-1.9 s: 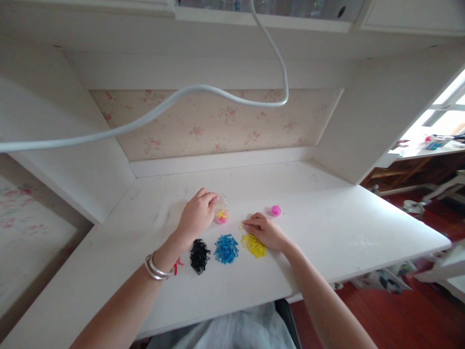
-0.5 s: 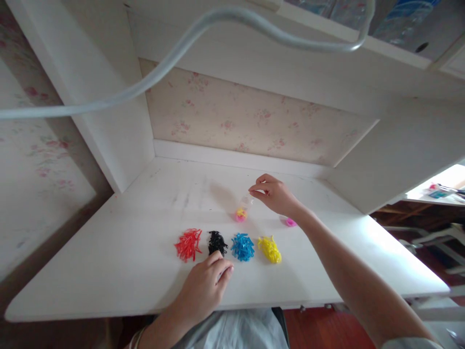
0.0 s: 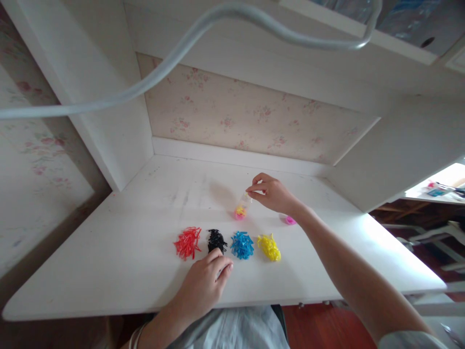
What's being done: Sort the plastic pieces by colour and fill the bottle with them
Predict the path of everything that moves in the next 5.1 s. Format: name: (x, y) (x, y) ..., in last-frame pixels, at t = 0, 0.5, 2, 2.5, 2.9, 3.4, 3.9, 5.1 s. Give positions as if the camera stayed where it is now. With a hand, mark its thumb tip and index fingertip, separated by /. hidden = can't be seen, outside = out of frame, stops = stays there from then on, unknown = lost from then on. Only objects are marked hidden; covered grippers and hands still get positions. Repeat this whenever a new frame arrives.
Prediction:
small yellow plastic band: hidden hidden (262, 233) (259, 199) (251, 198) hidden hidden hidden
small yellow plastic band: hidden hidden (275, 232) (276, 229) (276, 229) (275, 227) (261, 192) hidden
left hand: (229, 265)/(233, 271) (230, 265)/(234, 270) (261, 232)/(261, 235) (255, 199)/(255, 200) (249, 195)/(248, 196) (237, 213)/(237, 213) (222, 254)/(224, 255) (229, 260)/(232, 260)
right hand: (251, 193)/(246, 193) (269, 203)/(265, 203) (281, 232)/(276, 233) (283, 229)/(277, 229) (283, 229)/(277, 230) (282, 228)/(277, 228) (269, 194)/(262, 193) (279, 217)/(272, 217)

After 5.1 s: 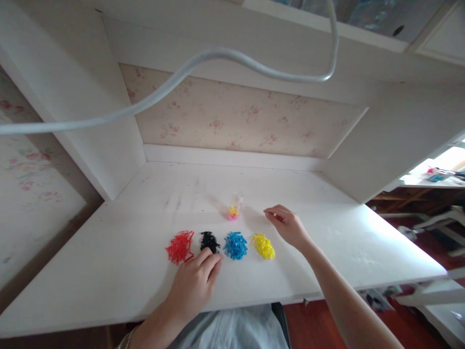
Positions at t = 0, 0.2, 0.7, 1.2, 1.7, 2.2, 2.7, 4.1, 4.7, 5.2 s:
small yellow plastic band: hidden hidden hidden hidden (265, 241) (263, 235) (241, 193) hidden hidden hidden
small yellow plastic band: hidden hidden hidden hidden hidden (276, 245) (279, 240) (248, 195) hidden hidden
left hand: (219, 262)/(223, 261) (241, 263)/(240, 268) (269, 263)/(262, 260) (268, 257)/(266, 259) (263, 251)/(267, 250) (260, 241)/(263, 244) (236, 195)/(236, 194) (214, 262)/(220, 262) stops
right hand: (268, 214)/(263, 215) (269, 225)/(264, 225) (271, 226)/(266, 227) (277, 233)/(271, 234) (278, 245)/(272, 244) (280, 245)/(274, 246) (284, 242)/(279, 244) (255, 195)/(251, 198) (249, 194)/(245, 195) (281, 237)/(277, 237)

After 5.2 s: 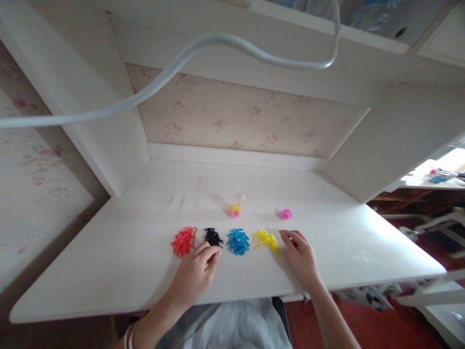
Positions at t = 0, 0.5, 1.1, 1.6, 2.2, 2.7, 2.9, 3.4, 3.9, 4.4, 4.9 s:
small yellow plastic band: (259, 247) (256, 246) (255, 236) (239, 192) hidden hidden hidden hidden hidden hidden hidden
small yellow plastic band: hidden hidden (281, 254) (283, 246) (286, 243) (251, 193) (243, 191) hidden hidden hidden hidden
left hand: (219, 253)/(223, 255) (256, 257)/(256, 260) (252, 240)/(253, 244) (239, 190)/(236, 189) (235, 190)/(236, 192) (229, 264)/(233, 271) (227, 259)/(231, 270) (227, 260)/(230, 272) (229, 260)/(234, 268) (261, 250)/(259, 252) (256, 242)/(261, 243)
right hand: (283, 233)/(279, 233) (286, 243)/(281, 250) (283, 257)/(280, 253) (289, 252)/(285, 250) (293, 248)/(289, 248) (260, 193)/(254, 197) (250, 188)/(246, 192) (254, 191)/(249, 193) (289, 237)/(285, 237) (277, 247)/(276, 249) (278, 246)/(273, 246)

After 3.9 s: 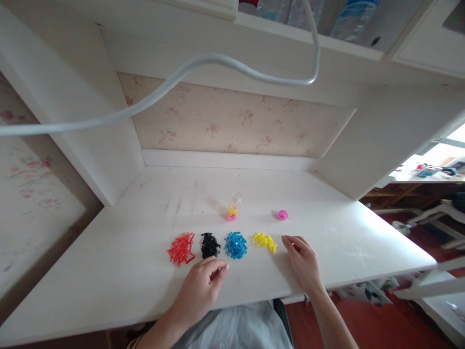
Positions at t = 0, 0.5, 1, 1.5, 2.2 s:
small yellow plastic band: hidden (257, 244) (260, 239) (253, 225) (236, 196)
small yellow plastic band: hidden (272, 248) (272, 246) (277, 243) (281, 241)
left hand: (227, 265)/(232, 273) (258, 253)/(257, 255) (253, 245)/(258, 246) (248, 227)/(248, 227) (233, 193)/(232, 193)
right hand: (285, 238)/(282, 238) (274, 249)/(273, 251) (275, 247)/(270, 248) (281, 243)/(276, 245) (285, 242)/(281, 243)

